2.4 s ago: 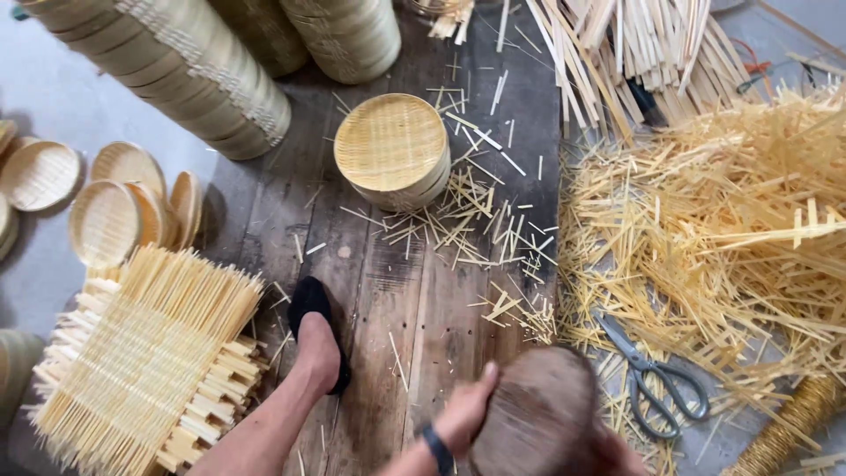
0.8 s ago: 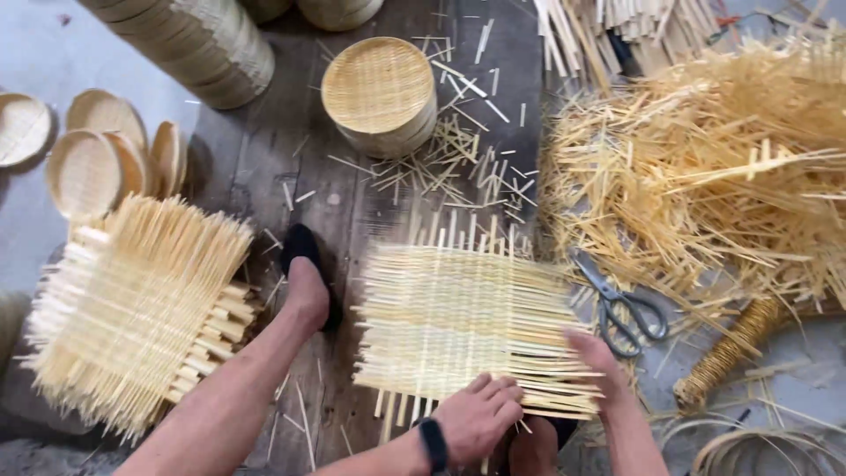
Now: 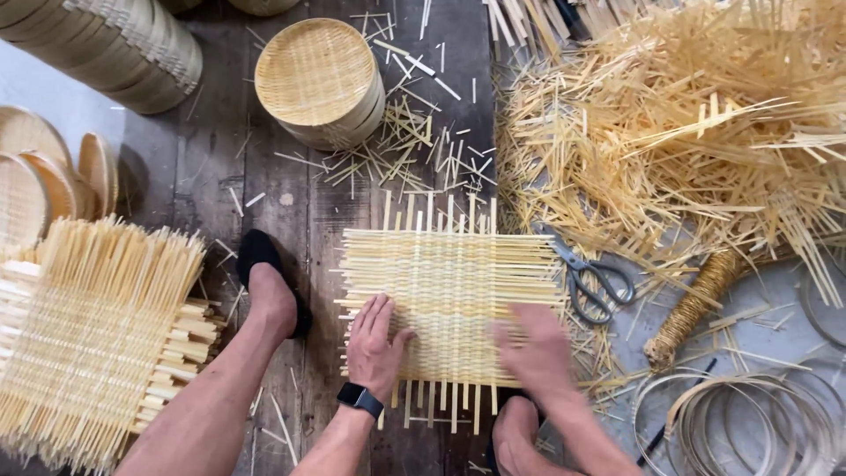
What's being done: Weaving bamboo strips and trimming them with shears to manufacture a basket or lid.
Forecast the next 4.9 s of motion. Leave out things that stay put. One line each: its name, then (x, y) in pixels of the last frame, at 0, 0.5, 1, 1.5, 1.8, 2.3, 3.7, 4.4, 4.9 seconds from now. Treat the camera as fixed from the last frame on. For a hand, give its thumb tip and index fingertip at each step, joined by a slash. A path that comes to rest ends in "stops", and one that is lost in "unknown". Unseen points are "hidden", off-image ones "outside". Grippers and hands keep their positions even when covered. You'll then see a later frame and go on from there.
thin bamboo hoop: (693, 426) (693, 426) (693, 426) (705, 452) (697, 436) (798, 322) (432, 307) (433, 304) (449, 291)
left hand: (411, 332)/(389, 299) (411, 331)/(394, 301) (423, 352)/(459, 317) (437, 375)/(460, 320) (434, 371)/(459, 315) (538, 351)/(532, 304) (309, 256)/(343, 275) (361, 254)/(356, 260) (394, 280)/(386, 272)
right hand: (496, 327)/(514, 304) (478, 331)/(503, 305) (507, 334)/(520, 314) (641, 446)/(664, 447) (638, 434)/(657, 430) (699, 398)/(702, 384) (611, 255)/(550, 264) (510, 280)/(520, 267) (507, 281)/(514, 268)

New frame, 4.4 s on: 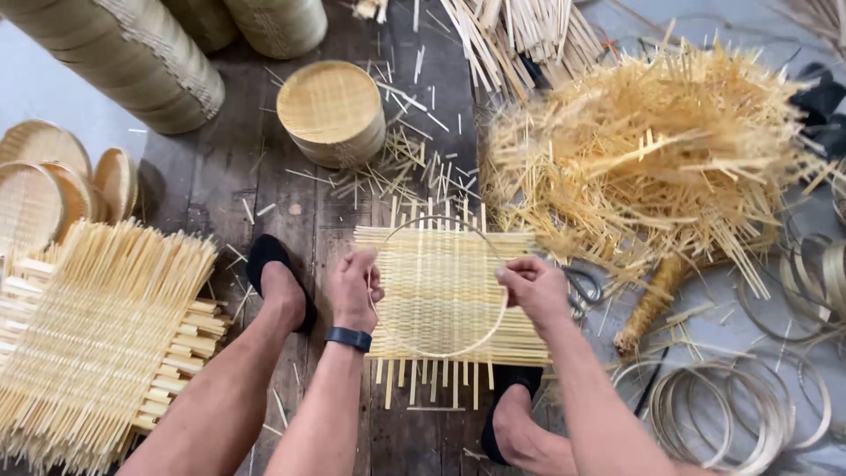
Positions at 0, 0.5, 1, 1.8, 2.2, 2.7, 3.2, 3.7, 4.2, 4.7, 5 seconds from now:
round dark wooden mold: hidden hidden hidden hidden hidden hidden hidden hidden hidden (465, 270) (450, 287)
woven bamboo mat: (443, 296) (443, 296) (443, 296) (443, 296) (443, 296) (443, 296) (456, 289) (445, 288) (436, 312) (483, 254) (466, 296)
thin bamboo hoop: (438, 286) (441, 293) (443, 294) (442, 285) (441, 290) (437, 299) (450, 291) (442, 290) (438, 306) (482, 265) (454, 287)
left hand: (372, 251)/(366, 257) (389, 288)/(381, 281) (384, 285)/(377, 289) (390, 283)/(383, 279) (391, 287)/(383, 283) (390, 297)/(381, 290) (445, 248)/(449, 248) (436, 254)/(440, 252) (447, 258)/(434, 257) (456, 276)/(448, 271) (422, 340)/(433, 318)
right hand: (496, 273)/(503, 265) (488, 288)/(494, 278) (489, 288)/(494, 280) (490, 284)/(496, 281) (490, 287)/(496, 283) (486, 293)/(497, 284) (419, 341)/(420, 299) (433, 291)/(436, 259) (464, 259)/(467, 278) (657, 286)/(658, 291) (576, 314)/(585, 301)

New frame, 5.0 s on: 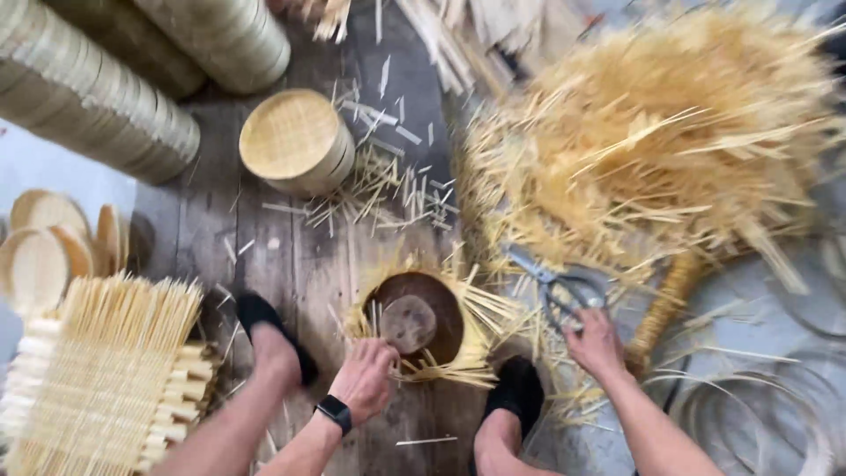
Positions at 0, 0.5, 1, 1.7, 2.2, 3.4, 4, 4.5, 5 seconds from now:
round dark wooden mold: (412, 319) (416, 326) (422, 322) (415, 322) (429, 315) (422, 340) (422, 325) (425, 331) (419, 328)
woven bamboo mat: (430, 328) (435, 341) (437, 337) (428, 338) (432, 337) (414, 355) (409, 330) (411, 335) (406, 328)
thin bamboo hoop: (412, 321) (416, 328) (421, 325) (415, 324) (428, 318) (424, 340) (422, 325) (425, 331) (419, 328)
grey metal shears: (558, 284) (548, 333) (545, 351) (527, 336) (505, 323) (502, 316) (497, 301) (503, 309) (500, 310)
left hand: (384, 381)/(394, 357) (430, 358)/(414, 304) (431, 312)/(380, 236) (438, 340)/(412, 295) (445, 341)/(440, 293) (435, 310)/(383, 262) (440, 317)/(402, 275) (441, 348)/(417, 294) (451, 351)/(413, 294)
right hand: (565, 327)/(576, 311) (559, 366)/(563, 349) (546, 371)/(563, 350) (539, 349)/(546, 335) (509, 358)/(529, 327) (521, 337)/(528, 318) (518, 323)/(522, 312) (529, 323)/(535, 315) (525, 326)/(527, 311)

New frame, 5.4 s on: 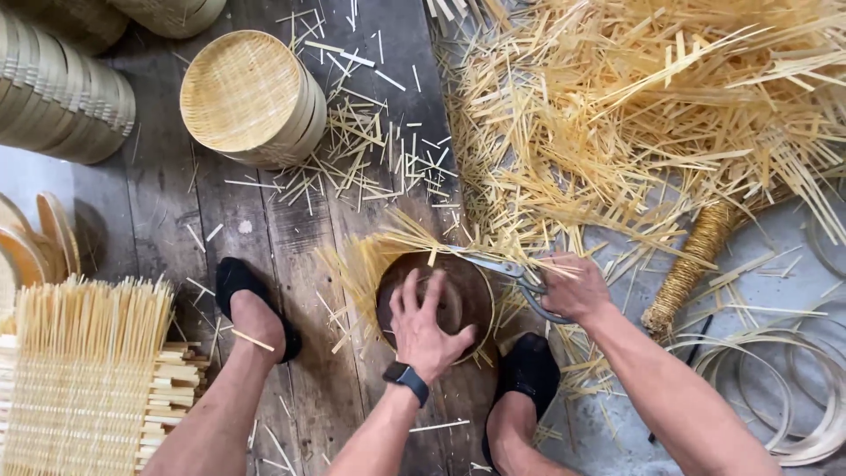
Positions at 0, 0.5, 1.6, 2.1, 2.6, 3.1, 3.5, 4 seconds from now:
round dark wooden mold: (435, 307) (439, 310) (439, 311) (436, 316) (438, 319) (440, 318) (440, 324) (454, 331)
woven bamboo mat: (423, 299) (431, 301) (439, 311) (436, 316) (438, 319) (440, 319) (440, 324) (454, 331)
thin bamboo hoop: (435, 307) (439, 310) (439, 311) (436, 316) (438, 319) (440, 319) (440, 324) (454, 331)
grey metal shears: (518, 272) (516, 278) (509, 269) (531, 288) (511, 277) (594, 252) stops
bunch of bamboo offcuts: hidden hidden (478, 230) (501, 265) (513, 280) (581, 213) (653, 195) (653, 195)
left hand: (469, 330)/(440, 273) (463, 338)/(454, 284) (463, 334)/(442, 275) (455, 357)/(458, 282) (446, 355)/(458, 294) (453, 355)/(457, 294) (401, 255)/(399, 264) (449, 267)/(437, 267)
right hand: (547, 287)/(545, 277) (543, 301)/(543, 284) (534, 284)/(546, 268) (552, 288)/(548, 267) (528, 293)/(531, 277) (572, 244)/(584, 229) (538, 288)/(548, 271) (495, 292)/(499, 292)

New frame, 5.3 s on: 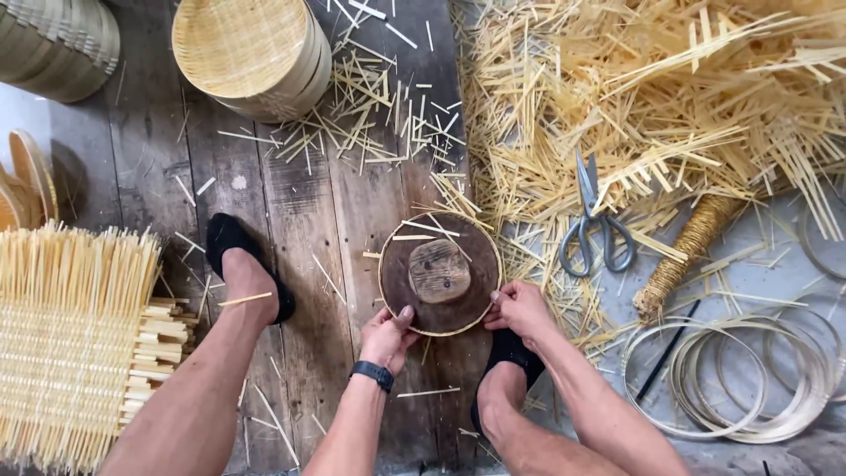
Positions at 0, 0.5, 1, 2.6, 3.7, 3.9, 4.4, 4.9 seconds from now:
round dark wooden mold: (440, 274) (465, 287) (558, 272) (522, 261) (405, 281) stops
woven bamboo mat: (440, 274) (442, 253) (409, 253) (229, 18) stops
thin bamboo hoop: (440, 274) (446, 257) (409, 253) (229, 18) stops
woven bamboo mat: (63, 346) (63, 346) (63, 346) (63, 346) (63, 346) (50, 342) (18, 332) outside
left hand: (408, 308)/(408, 299) (433, 288)/(420, 265) (344, 279)/(355, 270) (351, 173)/(360, 163) (350, 187)/(360, 176) (353, 161)/(363, 152) (214, 216)/(223, 213) (78, 305)/(82, 301)
right hand: (492, 292)/(495, 298) (459, 308)/(499, 264) (586, 302)/(576, 259) (576, 289)/(565, 248) (493, 306)/(483, 312) (497, 305)/(486, 309) (521, 304)/(512, 307) (536, 277)/(512, 277)

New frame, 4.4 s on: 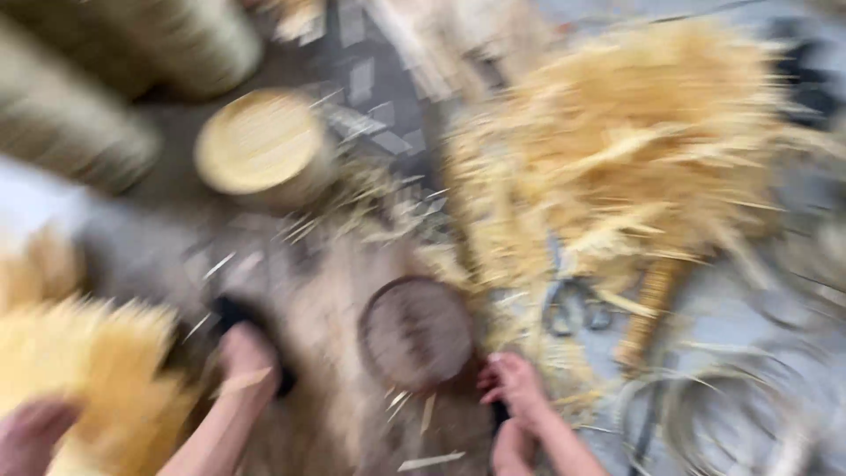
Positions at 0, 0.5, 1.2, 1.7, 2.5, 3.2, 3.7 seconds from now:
woven bamboo mat: (73, 390) (19, 264) (424, 320) (423, 315) (424, 307) stops
thin bamboo hoop: (654, 412) (654, 412) (654, 412) (654, 412) (660, 399) (741, 322) (440, 311)
left hand: (222, 292)/(229, 290) (152, 353)/(155, 350) (390, 345)/(361, 319) (391, 345)/(361, 321) (418, 382)/(428, 326) (432, 360)/(420, 314) (360, 265)/(381, 280)
right hand: (495, 358)/(488, 363) (506, 329)/(486, 332) (497, 322)/(495, 311) (449, 346)/(465, 317) (593, 375)/(611, 373) (640, 349)/(639, 335) (525, 216)/(514, 230)

